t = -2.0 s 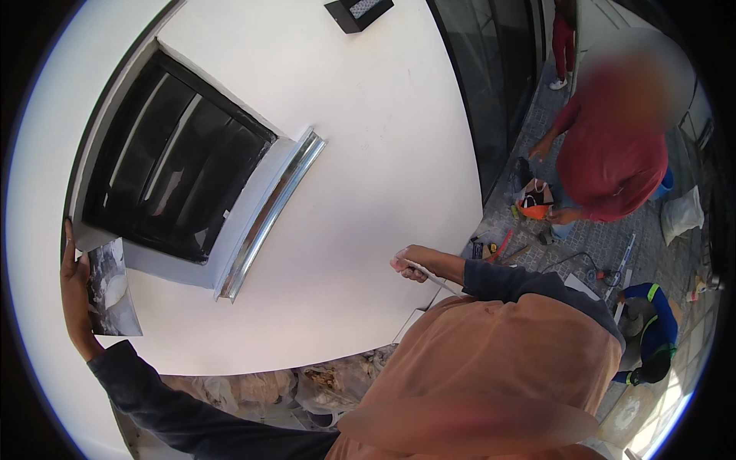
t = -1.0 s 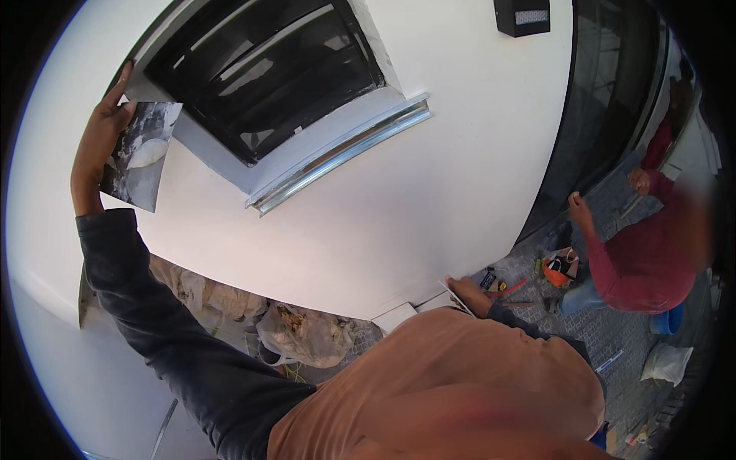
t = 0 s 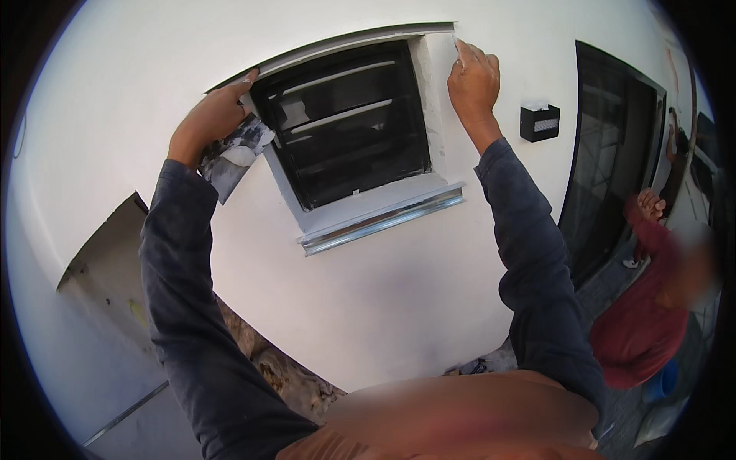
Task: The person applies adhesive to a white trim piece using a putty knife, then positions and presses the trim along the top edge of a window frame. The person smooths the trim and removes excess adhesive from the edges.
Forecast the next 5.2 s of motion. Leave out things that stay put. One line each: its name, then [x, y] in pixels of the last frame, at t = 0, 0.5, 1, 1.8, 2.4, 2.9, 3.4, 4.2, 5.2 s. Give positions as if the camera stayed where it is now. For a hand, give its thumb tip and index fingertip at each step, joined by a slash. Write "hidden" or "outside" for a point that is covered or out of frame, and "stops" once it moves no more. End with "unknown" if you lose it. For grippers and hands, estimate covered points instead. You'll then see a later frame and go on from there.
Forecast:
steel putty scraper blade: [459, 52] [411, 45] [413, 86] [404, 51] [478, 57] [434, 104] [435, 118] [423, 114] [417, 106]
left hand: [241, 108]/[255, 69] [242, 108]/[253, 75] [241, 111]/[253, 81] [240, 109]/[253, 80] [240, 109]/[251, 84] [228, 113]/[241, 82] [230, 117]/[235, 82] [237, 115]/[245, 86] [241, 114]/[254, 82]
right hand: [457, 59]/[455, 41] [413, 65]/[408, 48] [441, 78]/[444, 75] [412, 51]/[424, 56] [487, 66]/[498, 70] [434, 74]/[437, 64] [418, 81]/[447, 58] [393, 84]/[397, 40] [384, 86]/[380, 38]

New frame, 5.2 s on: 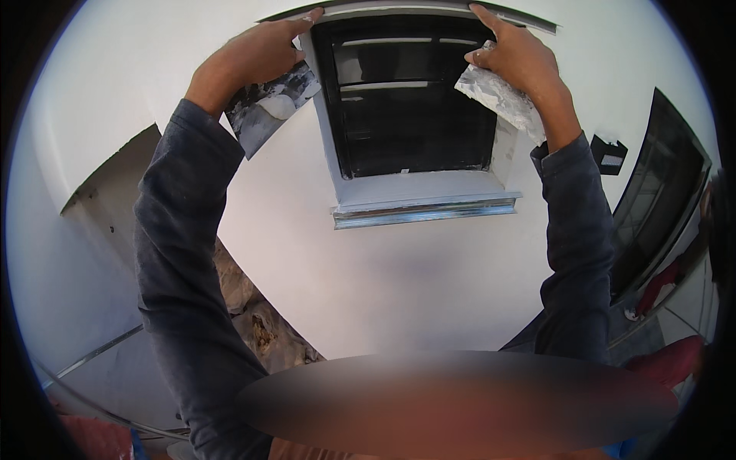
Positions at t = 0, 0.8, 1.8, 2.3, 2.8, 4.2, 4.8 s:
wide steel putty scraper blade: [270, 107] [276, 105] [273, 135] [285, 118] [291, 107] [332, 95] [332, 98]
steel putty scraper blade: [501, 99] [490, 95] [536, 125] [537, 120] [542, 112] outside [545, 7]
left hand: [292, 56]/[315, 23] [295, 47]/[319, 10] [263, 84]/[253, 54] [276, 73]/[254, 50] [285, 57]/[264, 30] [346, 37]/outside [345, 38]/outside
right hand: [470, 65]/[476, 10] [464, 57]/[468, 5] [529, 77]/[558, 60] [525, 75]/[558, 51] [525, 71]/[549, 32] outside outside

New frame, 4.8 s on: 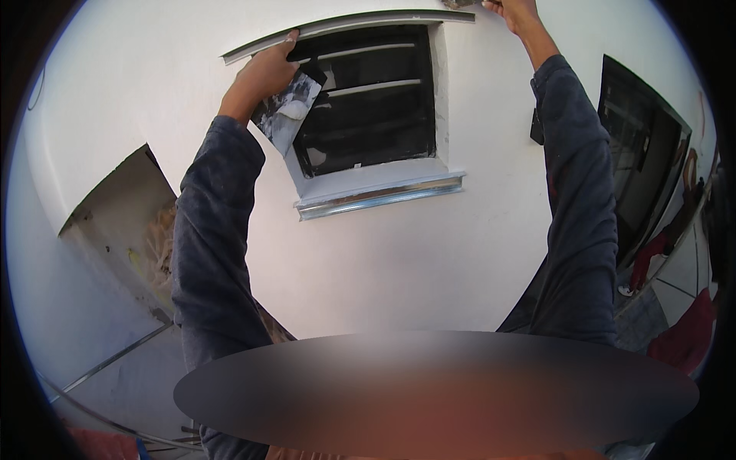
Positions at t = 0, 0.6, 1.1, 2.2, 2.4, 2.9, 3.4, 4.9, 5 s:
wide steel putty scraper blade: [287, 112] [289, 112] [246, 127] [274, 114] [274, 115] [275, 115] [281, 114] [334, 264] [329, 260]
steel putty scraper blade: [462, 3] outside outside outside outside outside outside [429, 300] [422, 304]
left hand: [292, 63]/[295, 30] [292, 64]/[293, 31] [243, 82]/[238, 54] [278, 70]/[289, 37] [278, 71]/[288, 38] [279, 72]/[288, 39] [285, 71]/[292, 38] [299, 275]/[311, 266] [295, 276]/[305, 264]
right hand: outside outside outside outside outside outside outside [446, 275]/[432, 267] [437, 281]/[422, 274]

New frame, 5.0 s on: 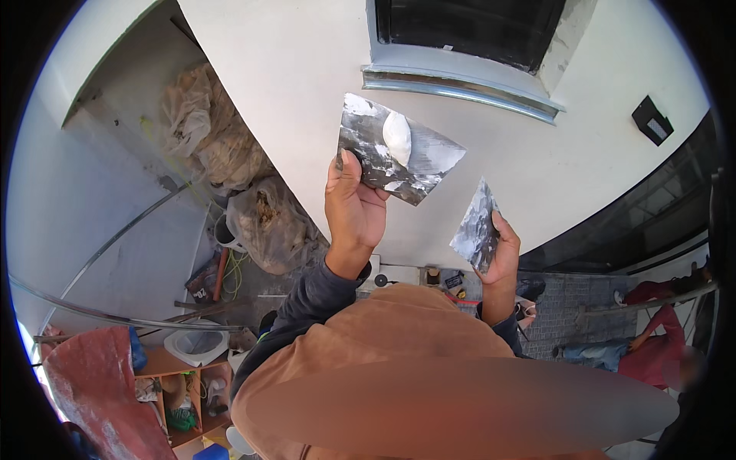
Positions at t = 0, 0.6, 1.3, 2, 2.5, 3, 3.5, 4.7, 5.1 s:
wide steel putty scraper blade: [397, 148] [417, 221] [360, 206] [292, 205] [300, 151] [389, 221] [359, 222] [312, 152] [351, 149]
steel putty scraper blade: [476, 228] [485, 208] [406, 204] [417, 258] [410, 229] [432, 219] [426, 235] [403, 223] [432, 139]
left hand: [347, 159]/[363, 145] [398, 227]/[404, 220] [336, 191]/[352, 185] [269, 196]/[282, 185] [273, 189]/[269, 165] [387, 254]/[381, 235] [338, 221]/[353, 209] [307, 189]/[295, 163] [339, 171]/[338, 148]
right hand: [501, 210]/[487, 195] [497, 193]/[488, 179] [413, 231]/[397, 211] [427, 242]/[420, 242] [426, 208]/[410, 207] [419, 193]/[399, 195] [427, 251]/[413, 234] [424, 202]/[402, 199] [454, 117]/[430, 106]

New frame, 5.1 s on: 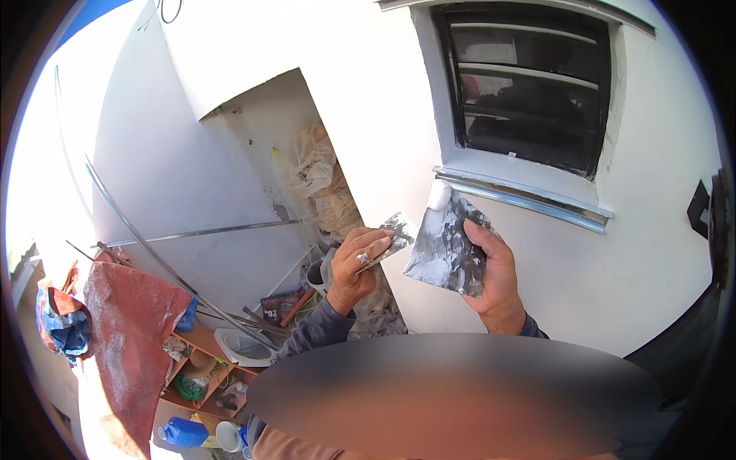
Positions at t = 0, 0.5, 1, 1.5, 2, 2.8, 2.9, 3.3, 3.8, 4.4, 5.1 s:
wide steel putty scraper blade: [390, 236] [316, 26] [384, 257] [355, 195] [389, 56] [397, 45] stops
steel putty scraper blade: [449, 240] [464, 159] [513, 296] [490, 266] [487, 207] [523, 36] [522, 27] outside [549, 11] [552, 6] [578, 28]
left hand: [380, 249]/[378, 232] outside [373, 225]/[386, 234] [351, 158]/[354, 146] [426, 13]/outside [436, 7]/outside [435, 9]/outside [430, 7]/outside [431, 6]/outside [430, 6]/outside [429, 5]/outside
right hand: [469, 225]/[454, 213] [491, 144]/[484, 134] [532, 279]/[520, 261] [510, 255]/[502, 236] [512, 197]/[505, 179] [552, 39]/[543, 33] [551, 31]/[543, 28] [567, 4]/[564, 3] [578, 17]/[575, 18] [587, 13]/[583, 13] [605, 39]/[596, 32]

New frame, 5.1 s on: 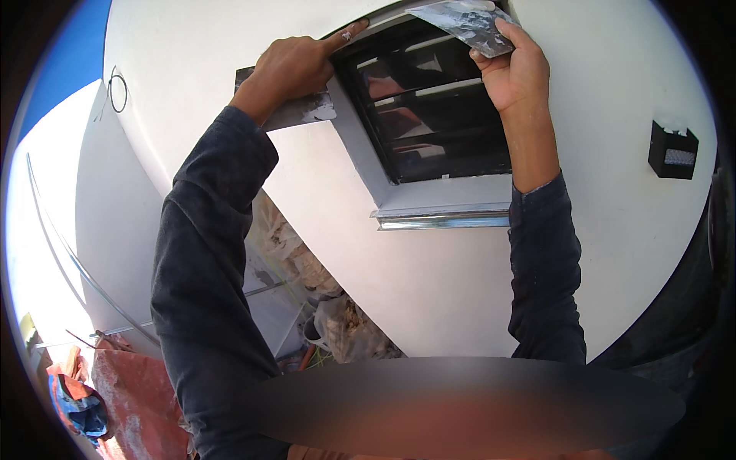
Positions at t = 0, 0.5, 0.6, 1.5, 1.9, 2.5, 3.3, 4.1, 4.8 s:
wide steel putty scraper blade: [296, 107] [295, 108] [295, 108] [371, 294] [380, 339] [336, 300] [354, 267] [281, 140] [283, 135]
steel putty scraper blade: [466, 23] [408, 31] [411, 30] [459, 261] [372, 349] [415, 307] [411, 259] [361, 65] [343, 41]
left hand: [318, 60]/[357, 24] [317, 63]/[355, 24] [318, 63]/[356, 24] [358, 257]/[374, 257] [365, 330]/[381, 329] [308, 291]/[326, 282] [348, 285]/[351, 272] [277, 112]/[288, 69] [277, 111]/[291, 71]
right hand: [497, 20]/[488, 17] [438, 18]/[432, 18] [440, 16]/[434, 16] [482, 287]/[468, 247] [390, 363]/[363, 341] [421, 316]/[410, 301] [438, 268]/[425, 246] [362, 59]/[365, 57] [349, 33]/[357, 31]

